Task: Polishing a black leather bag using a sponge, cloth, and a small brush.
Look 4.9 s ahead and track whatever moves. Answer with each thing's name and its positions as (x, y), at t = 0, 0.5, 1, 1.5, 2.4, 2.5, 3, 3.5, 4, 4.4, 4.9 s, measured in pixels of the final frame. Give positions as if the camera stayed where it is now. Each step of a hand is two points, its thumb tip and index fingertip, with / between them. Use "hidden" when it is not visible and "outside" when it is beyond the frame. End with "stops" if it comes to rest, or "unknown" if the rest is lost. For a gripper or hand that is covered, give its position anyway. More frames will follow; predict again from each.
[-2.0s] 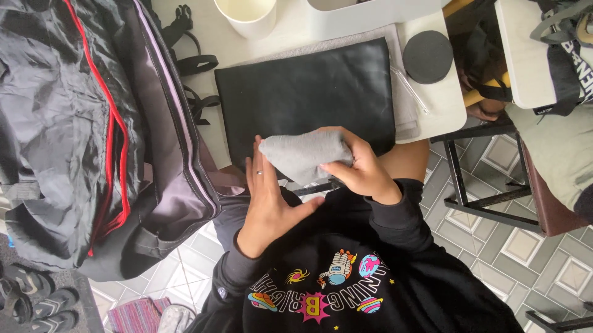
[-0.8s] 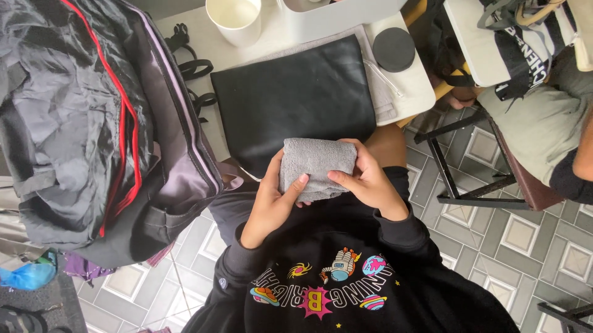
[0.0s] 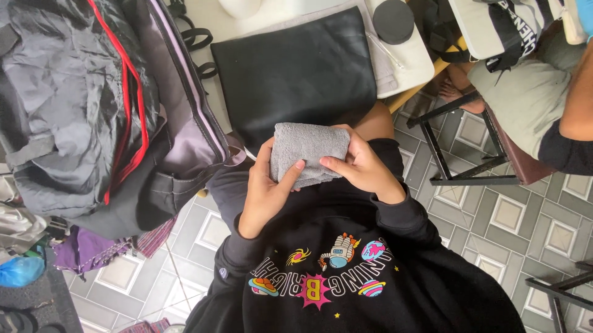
folded gray microfiber cloth: (309, 154) (308, 138) (316, 129) (314, 109) (300, 78) (300, 80) (282, 86) (284, 88) (298, 73) (288, 87) (276, 96)
round black sponge: (393, 21) (393, 21) (393, 21) (393, 21) (380, 18) (336, 24) outside outside stops
left hand: (299, 162)/(286, 136) (297, 157)/(278, 134) (291, 141)/(291, 130) (300, 113)/(290, 108) (289, 79)/(280, 86) (288, 79)/(280, 86) (290, 82)/(281, 87) (291, 82)/(281, 86) (285, 77)/(278, 79) (272, 89)/(260, 84) (257, 96)/(246, 95)
right hand: (322, 160)/(323, 132) (322, 142)/(322, 119) (323, 146)/(323, 110) (400, 44)/(406, 28) (399, 6)/(403, 2) (355, 9)/(348, 9) outside (226, 22)/(212, 3) (330, 35)/(332, 25) (352, 54)/(367, 30) (371, 56)/(369, 54)

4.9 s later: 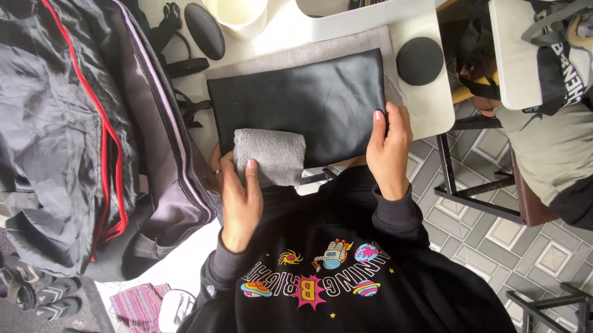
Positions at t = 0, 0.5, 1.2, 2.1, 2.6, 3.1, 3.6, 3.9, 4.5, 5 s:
folded gray microfiber cloth: (270, 156) (263, 145) (262, 129) (289, 124) (289, 122) (291, 123) (291, 123) (291, 123) (291, 124) (277, 112)
small clear toothbrush: (395, 88) (395, 88) (395, 88) (395, 81) (396, 70) (265, 45) (257, 43) (255, 41) (272, 36) (272, 36)
left hand: (247, 161)/(238, 150) (241, 153)/(229, 140) (240, 132)/(229, 124) (267, 123)/(262, 115) (267, 123)/(262, 115) (264, 125)/(262, 117) (264, 124)/(262, 119) (264, 123)/(263, 120) (264, 124)/(262, 115) (254, 121)/(253, 114)
right hand: (382, 112)/(381, 107) (390, 83)/(386, 78) (341, 93)/(345, 70) (400, 91)/(400, 82) (406, 88)/(402, 81) (288, 49)/(283, 52) (284, 46)/(273, 48) (285, 48)/(271, 47) (284, 48)/(268, 39) (429, 69)/(455, 53)

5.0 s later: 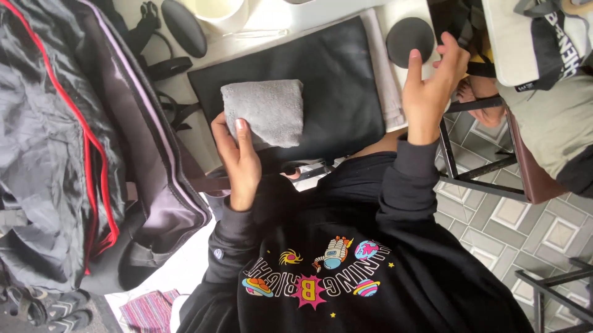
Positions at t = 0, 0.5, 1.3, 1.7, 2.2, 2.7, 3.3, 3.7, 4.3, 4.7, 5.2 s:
folded gray microfiber cloth: (264, 111) (299, 96) (303, 88) (302, 98) (111, 147) (82, 95) stops
round black sponge: (410, 42) (435, 40) (277, 106) (246, 125) (254, 122) (263, 119) (266, 110) (266, 100) stops
left hand: (238, 122)/(238, 116) (281, 95)/(269, 82) (271, 110)/(263, 97) (231, 139)/(229, 125) (240, 143)/(239, 129) (251, 136)/(249, 124) (261, 112)/(246, 98) (265, 110)/(242, 90) (267, 105)/(245, 89) stops
right hand: (415, 53)/(440, 35) (435, 57)/(462, 44) (307, 96)/(317, 72) (304, 110)/(312, 82) (132, 166)/(117, 118) (184, 186)/(148, 147) outside outside outside outside outside

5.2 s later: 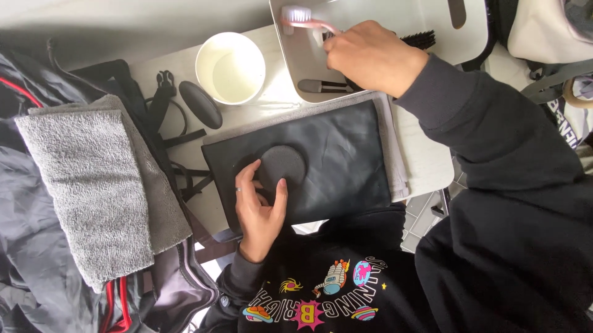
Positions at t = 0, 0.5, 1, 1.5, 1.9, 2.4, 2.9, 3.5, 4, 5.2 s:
pink brush with white bristles: (326, 27) (327, 28) (340, 40) stops
small black polish tin: (356, 84) (356, 82) (352, 66) (335, 232) (312, 264) (309, 285) (309, 284) (319, 289) (324, 296) (327, 288)
black tin lid with gold label: (358, 68) (356, 65) (353, 62) (336, 215) (312, 254) (311, 271) (309, 273) (319, 275) (323, 282) (329, 259)
left hand: (282, 182)/(260, 166) (282, 182)/(261, 166) (278, 184)/(258, 164) (293, 231)/(283, 200) (294, 233)/(312, 223) (287, 248)/(311, 253) (299, 236)/(317, 250) (297, 251)/(318, 238) (302, 266)/(322, 243) (307, 246)/(316, 225)
right hand: (361, 53)/(355, 70) (368, 51)/(354, 60) (368, 63)/(356, 50) (348, 200)/(337, 175) (301, 271)/(308, 242) (296, 283)/(304, 255) (296, 290)/(305, 264) (309, 301)/(317, 266) (311, 301)/(320, 262) (318, 274)/(332, 240)

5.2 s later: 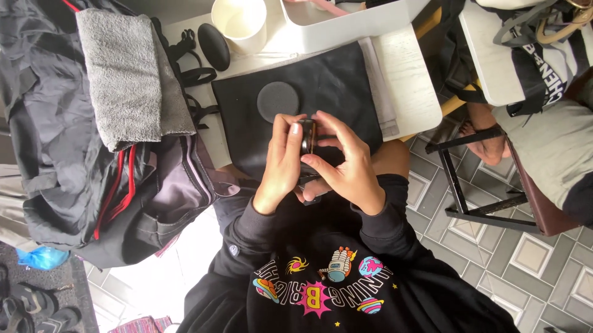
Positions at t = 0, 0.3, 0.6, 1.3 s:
small black polish tin: (305, 137) (306, 149) (300, 134) (320, 142)
black tin lid with gold label: (312, 137) (313, 149) (336, 140) (337, 144)
left hand: (292, 124)/(304, 121) (294, 118)/(316, 142) (274, 112)/(310, 116) (336, 164)/(315, 123)
right hand: (303, 157)/(314, 117) (308, 165)/(310, 131) (324, 156)/(347, 124) (322, 161)/(336, 119)

